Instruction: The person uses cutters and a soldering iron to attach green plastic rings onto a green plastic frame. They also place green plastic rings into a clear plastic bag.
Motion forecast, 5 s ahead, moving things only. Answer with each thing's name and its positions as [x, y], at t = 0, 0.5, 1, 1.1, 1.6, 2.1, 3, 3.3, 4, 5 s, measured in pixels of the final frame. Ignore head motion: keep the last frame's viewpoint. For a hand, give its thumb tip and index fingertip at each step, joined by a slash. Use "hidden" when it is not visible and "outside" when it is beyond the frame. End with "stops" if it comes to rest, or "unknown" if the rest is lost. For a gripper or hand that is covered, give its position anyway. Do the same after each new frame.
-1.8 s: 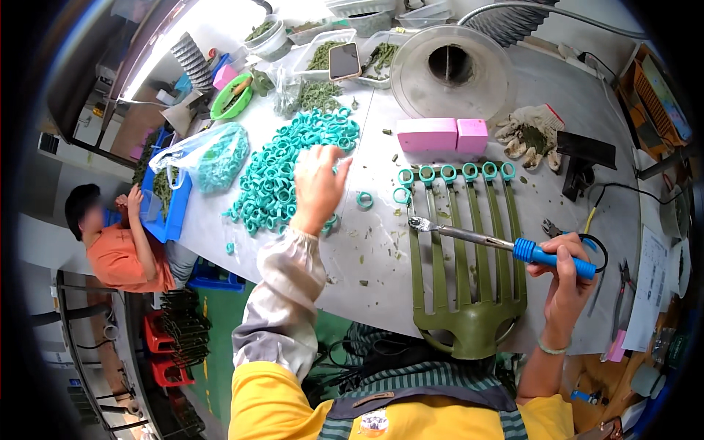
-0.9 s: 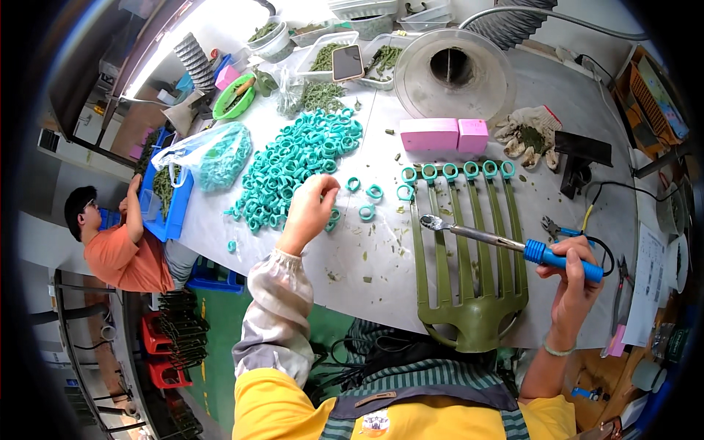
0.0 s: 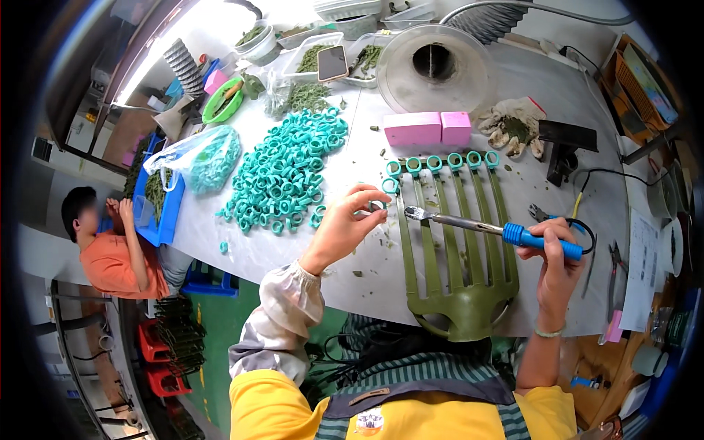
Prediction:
blue-handled soldering iron: [502, 231] [495, 230] [505, 238] [504, 242] [507, 244] [506, 246] [509, 261] [513, 262] [517, 263] [518, 274]
teal plastic ring: [376, 206] [392, 204] stops
teal plastic ring: hidden hidden hidden hidden [351, 218] [387, 224] [396, 222] stops
teal plastic ring: hidden hidden hidden hidden hidden [323, 216] [321, 213] [319, 217] [361, 230] [400, 242]
left hand: [384, 216]/[391, 200] [394, 217]/[399, 198] [387, 207]/[391, 187] [338, 202]/[348, 190] [362, 227]/[363, 213] [393, 234]/[399, 218] [323, 214]/[326, 202] [321, 223]/[322, 210] [366, 238]/[373, 222] [370, 197]/[364, 187]
right hand: [551, 232]/[538, 232] [542, 231]/[528, 230] [554, 237]/[542, 236] [555, 239]/[542, 238] [560, 241]/[546, 242] [556, 243]/[543, 244] [562, 255]/[549, 258] [567, 257]/[553, 261] [570, 260]/[557, 261] [572, 263]/[559, 267]

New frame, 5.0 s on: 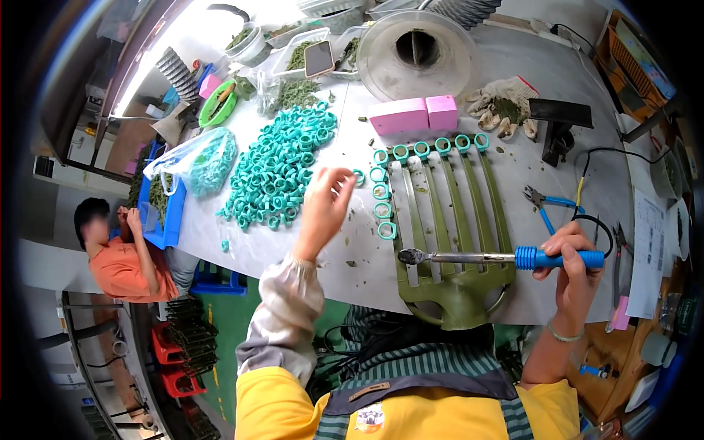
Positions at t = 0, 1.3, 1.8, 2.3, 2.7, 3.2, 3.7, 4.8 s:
blue-handled soldering iron: [509, 258] [507, 259] [509, 259] [522, 264] [532, 250] [498, 194] [544, 187] [574, 113]
teal plastic ring: [359, 177] [385, 253] [394, 251] stops
teal plastic ring: hidden [316, 216] [316, 216] [314, 209] [327, 205] [398, 172] [401, 171] [412, 164]
left hand: [360, 187]/[353, 177] [387, 264]/[395, 244] [389, 261]/[400, 243] [323, 215]/[317, 201] [335, 216]/[335, 201] [399, 181]/[405, 164] [401, 181]/[408, 165] [231, 205]/[215, 203]
right hand: [566, 245]/[553, 250] [564, 248]/[550, 255] [562, 245]/[548, 250] [583, 253]/[568, 257] [591, 244]/[577, 248] [546, 193]/[533, 195] [595, 193]/[581, 192] [557, 155]/[551, 161]

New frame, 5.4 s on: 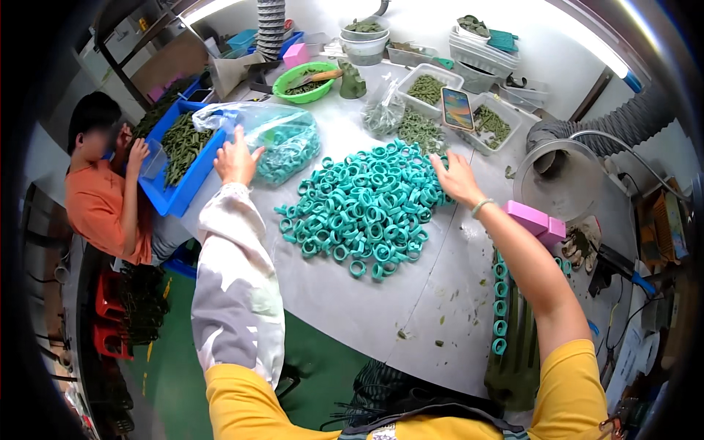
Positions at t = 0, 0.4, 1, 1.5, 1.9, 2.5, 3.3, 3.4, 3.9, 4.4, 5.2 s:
clear plastic bag: [269, 140] [262, 133] [258, 109] [272, 115] [290, 100] [277, 85] [232, 130] [293, 140] [446, 139] [435, 170] [409, 204]
left hand: [245, 153]/[231, 132] [232, 138]/[232, 128] [215, 108]/[215, 99] [205, 90]/[214, 79] [217, 69]/[237, 53] [205, 50]/[231, 37] [203, 55]/[216, 34] [216, 104]/[209, 83] [418, 257]/[421, 233] [376, 246]/[377, 225] [351, 243]/[374, 235]
right hand: [423, 159]/[439, 156] [384, 193]/[398, 180] [395, 165]/[404, 160] [362, 155]/[372, 151] [387, 160]/[397, 156] [308, 74]/[295, 51] [240, 90]/[243, 96] [289, 68]/[284, 77] [470, 70]/[449, 75] [455, 97]/[441, 104] [441, 146]/[434, 152]

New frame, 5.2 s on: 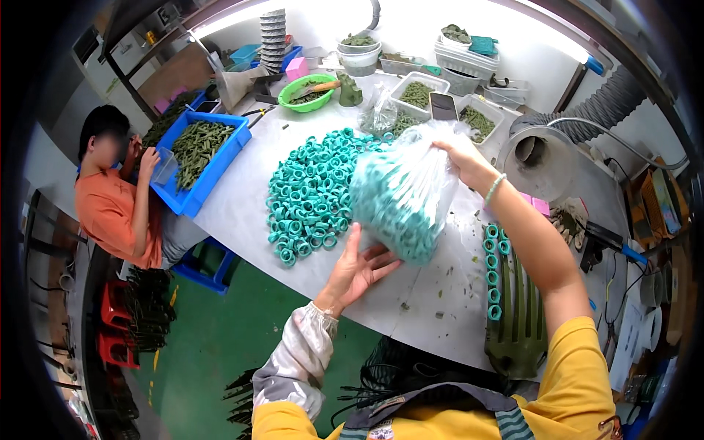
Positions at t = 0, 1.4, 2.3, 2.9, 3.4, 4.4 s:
clear plastic bag: [407, 192] [421, 150] [435, 113] [441, 111] [433, 116] [423, 99]
left hand: [357, 225]/[377, 222] [394, 101]/[395, 100] [431, 183]/[392, 149] [426, 207]/[398, 172] [419, 169]/[416, 171] [391, 147]/[395, 144]
right hand: [432, 141]/[427, 147] [444, 150]/[449, 148] [458, 32]/[458, 33] [462, 10]/outside [463, 2]/outside [471, 50]/[475, 44]

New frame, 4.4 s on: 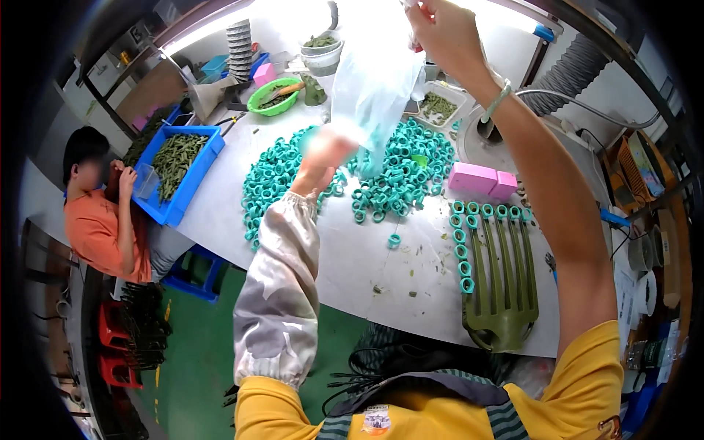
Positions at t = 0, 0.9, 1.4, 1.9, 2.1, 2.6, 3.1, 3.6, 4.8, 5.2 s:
blue-handled soldering iron: [607, 216] [607, 216] [607, 216] [607, 216] [607, 216] [607, 216] hidden hidden [611, 227] [578, 290]
clear plastic bag: [374, 88] [310, 146] [334, 172] [321, 203] [295, 179] [271, 191] [255, 322] hidden hidden hidden
teal plastic ring: hidden [361, 265] [361, 265] [361, 265] [361, 265] [361, 265] [361, 265] [361, 265] [359, 263] [407, 288]
left hand: [349, 137]/[354, 135] [293, 148]/[329, 140] [313, 173]/[314, 149] [316, 199]/[319, 185] [293, 189]/[292, 175] [274, 197]/[264, 184] [252, 321]/[243, 305] [279, 278]/[277, 269] [354, 271]/[365, 257] [406, 296]/[411, 281]
right hand: [414, 36]/[418, 29] [321, 178]/[338, 174] [323, 168]/[336, 153] [340, 202]/[344, 203] [344, 195]/[336, 198] [316, 214]/[316, 213] [253, 312]/[248, 304] [489, 230]/[470, 221] [641, 241]/[637, 234] [614, 291]/[604, 290]

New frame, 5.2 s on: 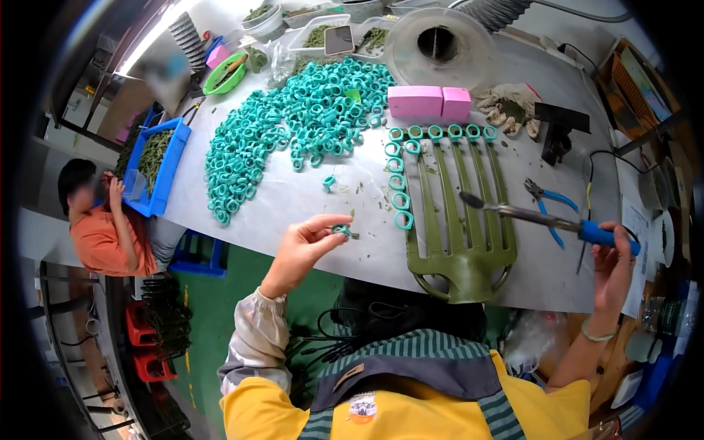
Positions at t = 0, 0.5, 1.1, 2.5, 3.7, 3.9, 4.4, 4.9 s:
blue-handled soldering iron: [564, 224] [543, 253] [569, 211] [585, 125] [585, 125] [585, 125] [590, 130] [573, 193]
blue-handled cutters: [540, 195] [540, 195] [540, 195] [461, 232] [531, 214] [541, 220] stops
teal plastic ring: [342, 230] [405, 242] [408, 240] [355, 238] [314, 195] stops
teal plastic ring: hidden hidden hidden hidden hidden [285, 202] [334, 215] [403, 224]
left hand: [342, 239]/[348, 223] [398, 253]/[411, 237] [399, 255]/[412, 229] [376, 239]/[383, 226] [315, 205]/[310, 197] [298, 202]/[294, 189] [335, 222]/[342, 209] [395, 235]/[407, 216]
right hand: [618, 230]/[606, 228] [594, 254]/[582, 250] [622, 227]/[611, 225] [494, 254]/[486, 216] [542, 248]/[544, 214] [551, 241]/[559, 210] [620, 134]/[614, 138] [629, 207]/[616, 203]

